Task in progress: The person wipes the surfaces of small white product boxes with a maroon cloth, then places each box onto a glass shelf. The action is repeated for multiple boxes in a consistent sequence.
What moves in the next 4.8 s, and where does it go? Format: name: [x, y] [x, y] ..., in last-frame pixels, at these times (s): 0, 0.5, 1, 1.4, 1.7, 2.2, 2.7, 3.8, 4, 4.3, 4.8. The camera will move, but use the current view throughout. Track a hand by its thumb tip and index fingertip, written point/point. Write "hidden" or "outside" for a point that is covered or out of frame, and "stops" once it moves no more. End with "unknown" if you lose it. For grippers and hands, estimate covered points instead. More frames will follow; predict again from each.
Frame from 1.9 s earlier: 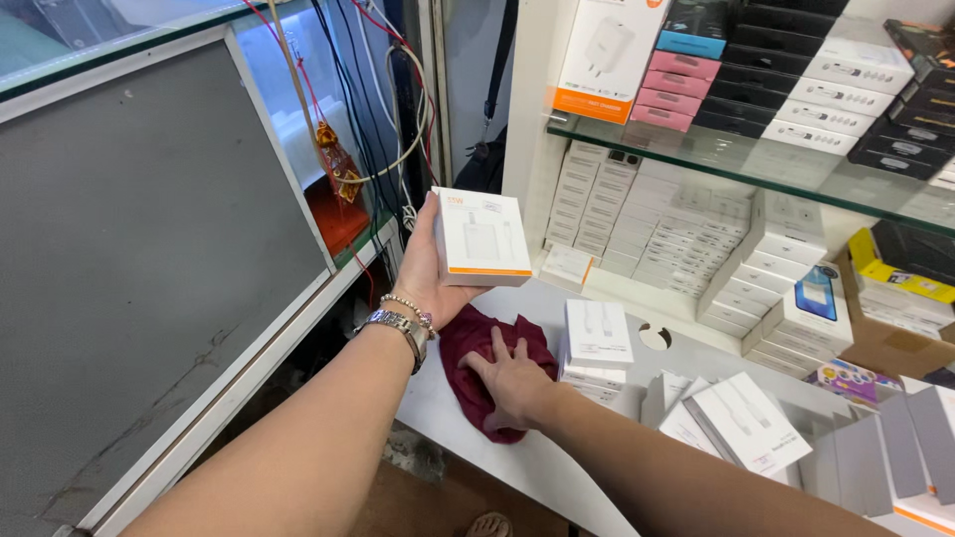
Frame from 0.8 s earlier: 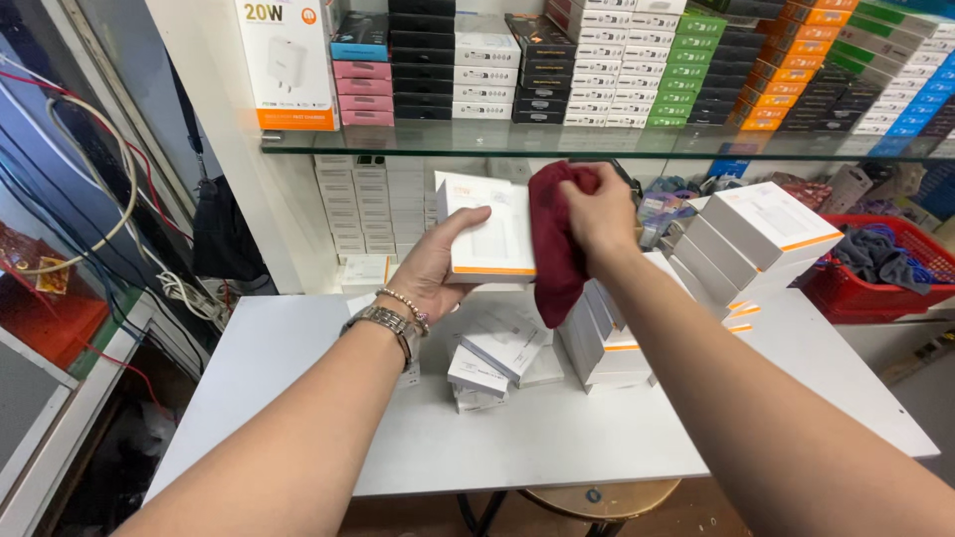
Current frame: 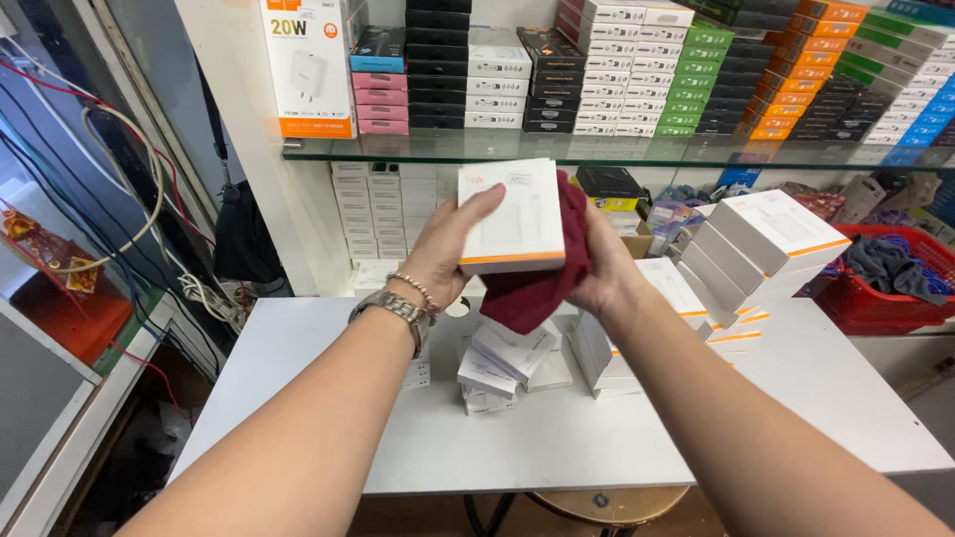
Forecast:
maroon cloth: [545, 276] [570, 259] [592, 311] [576, 409] stops
white charger box with orange stripe: [510, 216] [532, 205] [547, 250] [505, 262] [494, 263] [456, 243] [393, 256] [382, 273] [381, 272] [375, 267] [375, 267]
left hand: [492, 191]/[504, 193] [563, 167]/[534, 204] [538, 198]/[594, 224] [475, 200]/[506, 228] [463, 222]/[491, 236] [423, 236]/[429, 244] [377, 261]/[379, 269] [383, 291]/[378, 293] [382, 277]/[382, 280] [389, 241]/[394, 246] [483, 231]/[491, 239]
right hand: [570, 185]/[528, 193] [595, 186]/[561, 187] [586, 314]/[607, 268] [545, 452]/[538, 387] [568, 287]/[564, 301] [477, 228]/[480, 241] [411, 253]/[412, 256] [395, 273]/[400, 277] [401, 264]/[404, 270] [414, 227]/[414, 234] [498, 227]/[495, 223]

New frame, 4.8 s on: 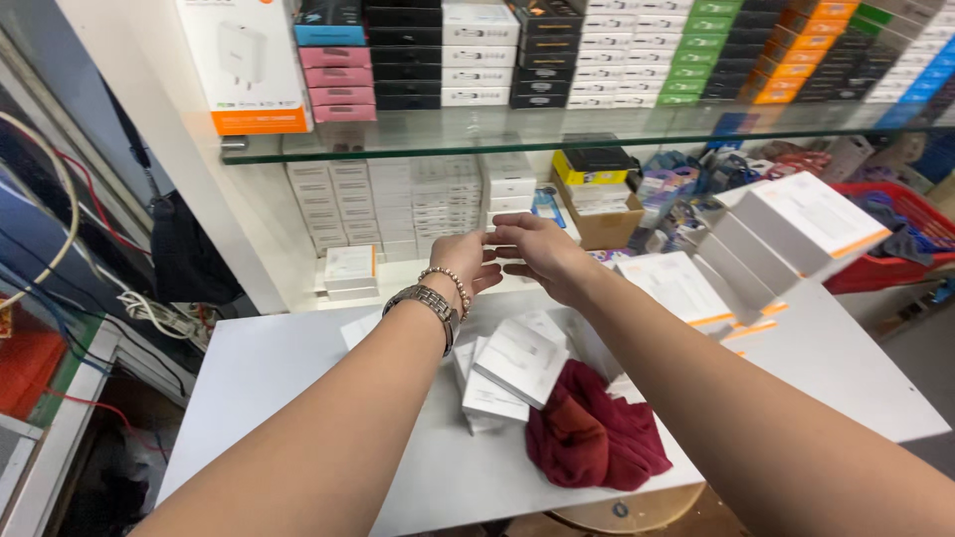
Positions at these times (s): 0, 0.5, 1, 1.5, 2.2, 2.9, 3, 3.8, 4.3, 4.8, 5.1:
maroon cloth: [594, 433] [591, 429] [674, 404] [713, 286] [624, 263] [652, 271] [649, 271] [625, 263] [633, 303] [641, 270] [576, 227]
white charger box with orange stripe: [675, 292] [675, 292] [660, 288] [618, 294] [615, 332] [613, 307] [601, 297] [587, 295] [575, 247] [597, 272] [595, 318]
left hand: [480, 233]/[488, 239] [586, 279]/[584, 281] [653, 276]/[625, 295] [621, 259]/[629, 267] [653, 292]/[649, 271] [650, 319]/[641, 285] [626, 280]/[623, 264] [591, 239]/[612, 240] [575, 193]/[554, 215] [557, 215]/[608, 228] [567, 201]/[635, 204]
right hand: [501, 231]/[493, 222] [604, 384]/[605, 374] [728, 407]/[712, 372] [774, 292]/[774, 258] [663, 255]/[687, 227] [702, 250]/[700, 230] [693, 257]/[688, 235] [647, 252]/[654, 224] [693, 259]/[635, 268] [682, 250]/[663, 240] [622, 249]/[616, 212]

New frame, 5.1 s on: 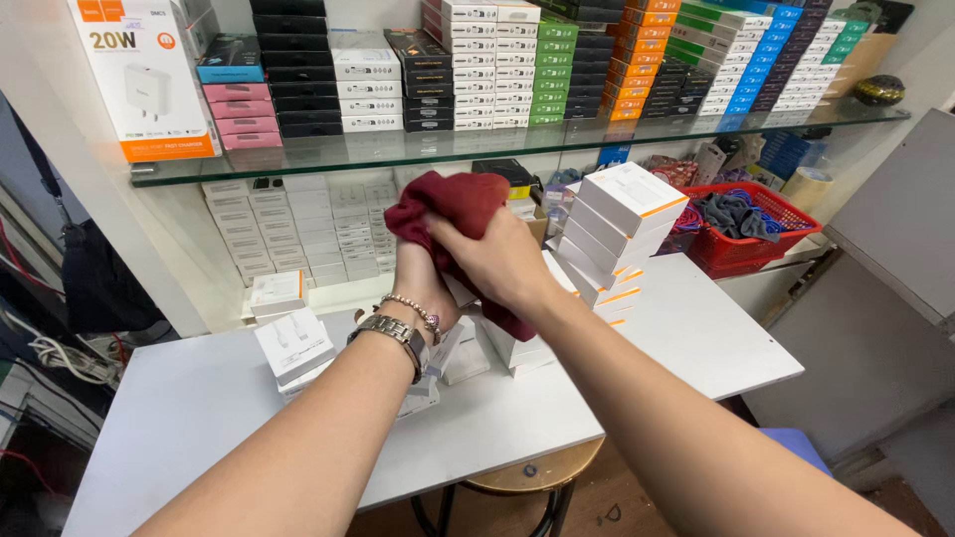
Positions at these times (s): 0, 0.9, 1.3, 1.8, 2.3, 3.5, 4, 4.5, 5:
maroon cloth: [452, 224] [500, 348] [506, 412] stops
white charger box with orange stripe: [452, 280] [440, 260] [436, 266] [393, 242] [304, 258] [292, 290] [287, 283] [276, 280] [276, 280]
left hand: [409, 187]/[471, 192] [402, 227]/[431, 231] [418, 256]/[421, 259] [354, 242]/[363, 250] [250, 260]/[255, 268] [283, 306]/[284, 303] [263, 280]/[269, 292] [277, 248]/[286, 255] [353, 215]/[364, 216]
right hand: [443, 214]/[448, 194] [495, 380]/[501, 336] [513, 391]/[525, 371] [412, 264]/[413, 256] [322, 256]/[320, 263] [296, 293]/[300, 294] [297, 283]/[305, 292] [290, 243]/[289, 256] [359, 214]/[347, 224]

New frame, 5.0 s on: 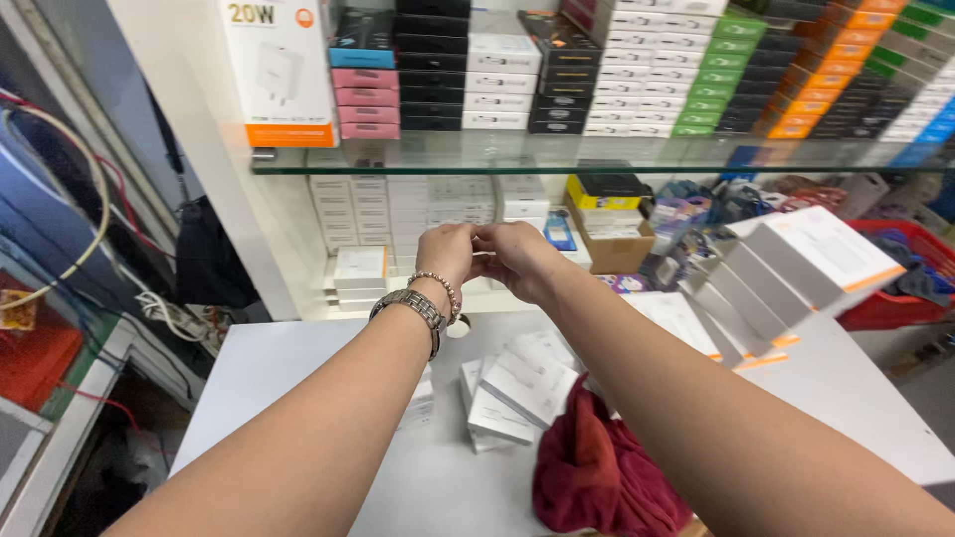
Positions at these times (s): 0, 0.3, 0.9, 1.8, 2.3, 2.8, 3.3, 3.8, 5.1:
maroon cloth: [600, 474] [600, 474] [600, 474] [661, 374] [640, 305] [632, 318] [657, 310] [670, 329] [624, 361]
white charger box with orange stripe: [667, 321] [667, 321] [665, 322] [582, 314] [616, 337] [620, 326] [595, 305] [669, 322] [546, 308]
left hand: [473, 230]/[482, 232] [600, 275]/[597, 280] [641, 305]/[623, 315] [553, 260]/[589, 268] [630, 282]/[637, 284] [639, 354]/[630, 310] [602, 262]/[567, 263] [713, 267]/[707, 276] [523, 263]/[575, 294]
right hand: [480, 231]/[463, 239] [650, 280]/[653, 275] [724, 351]/[715, 345] [704, 387]/[684, 347] [663, 310]/[695, 270] [670, 298]/[658, 278] [705, 306]/[681, 276] [723, 292]/[653, 285] [657, 405]/[664, 349]

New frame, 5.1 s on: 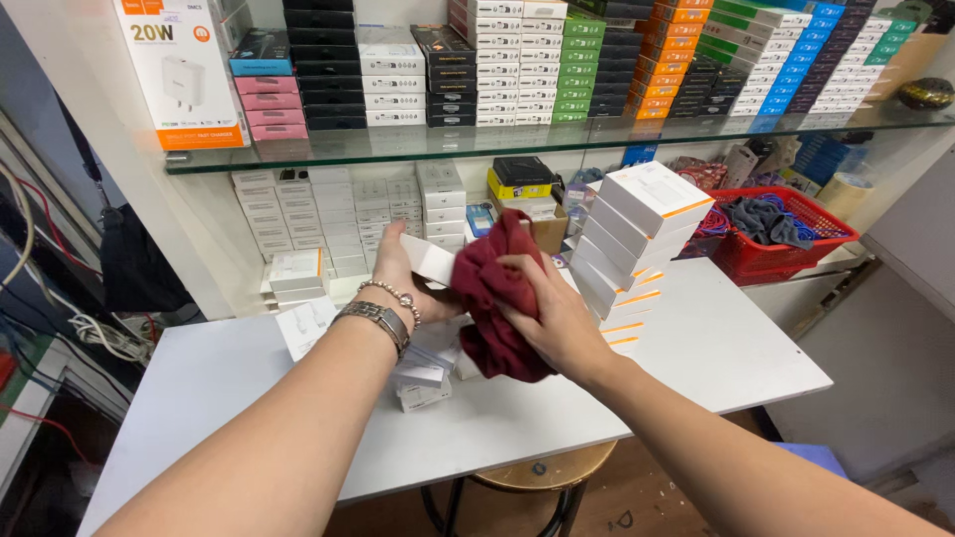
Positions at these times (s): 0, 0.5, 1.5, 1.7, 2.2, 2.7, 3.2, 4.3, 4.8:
maroon cloth: [498, 298] [515, 383] [504, 390] stops
white charger box with orange stripe: [430, 261] [437, 290] [371, 250] [345, 249] [321, 269] [320, 268] [313, 266] [283, 251] [285, 261]
left hand: [401, 222]/[455, 249] [399, 266]/[410, 277] [334, 240]/[321, 253] [302, 238]/[292, 253] [280, 267]/[282, 272] [304, 266]/[302, 267] [283, 256]/[294, 269] [250, 241]/[256, 251] [322, 226]/[330, 233]
right hand: [499, 311]/[501, 267] [523, 435]/[495, 394] [379, 257]/[377, 269] [356, 251]/[353, 260] [326, 264]/[325, 266] [323, 270]/[325, 269] [311, 267]/[310, 271] [281, 227]/[311, 235] [353, 224]/[366, 234]

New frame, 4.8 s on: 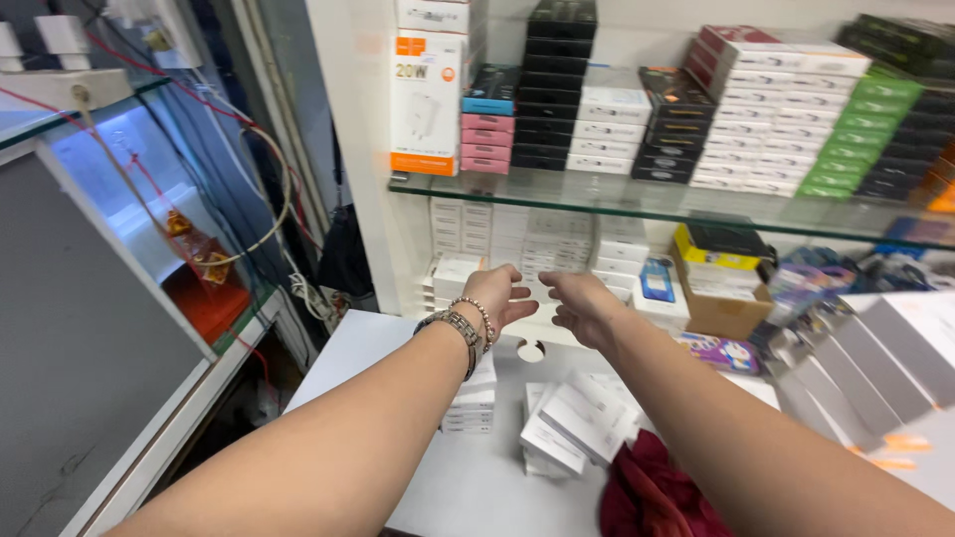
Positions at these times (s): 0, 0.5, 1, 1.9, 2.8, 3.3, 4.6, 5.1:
maroon cloth: [654, 495] [654, 495] [696, 509] [760, 405] [722, 299] [714, 325] [731, 360] [744, 356]
white charger box with orange stripe: [754, 392] [754, 392] [769, 419] [719, 419] [679, 334] [671, 327] [671, 316] [692, 344]
left hand: [515, 272]/[517, 277] [636, 329]/[640, 334] [732, 393]/[707, 404] [716, 368]/[720, 370] [688, 339]/[684, 315] [684, 343]/[683, 316] [660, 267]/[655, 271] [718, 292]/[689, 309]
right hand: [542, 274]/[548, 283] [686, 355]/[682, 352] outside/[723, 508] [729, 397]/[774, 377] [719, 276]/[723, 271] [711, 289]/[712, 280] [751, 291]/[705, 293] [752, 298]/[725, 303]

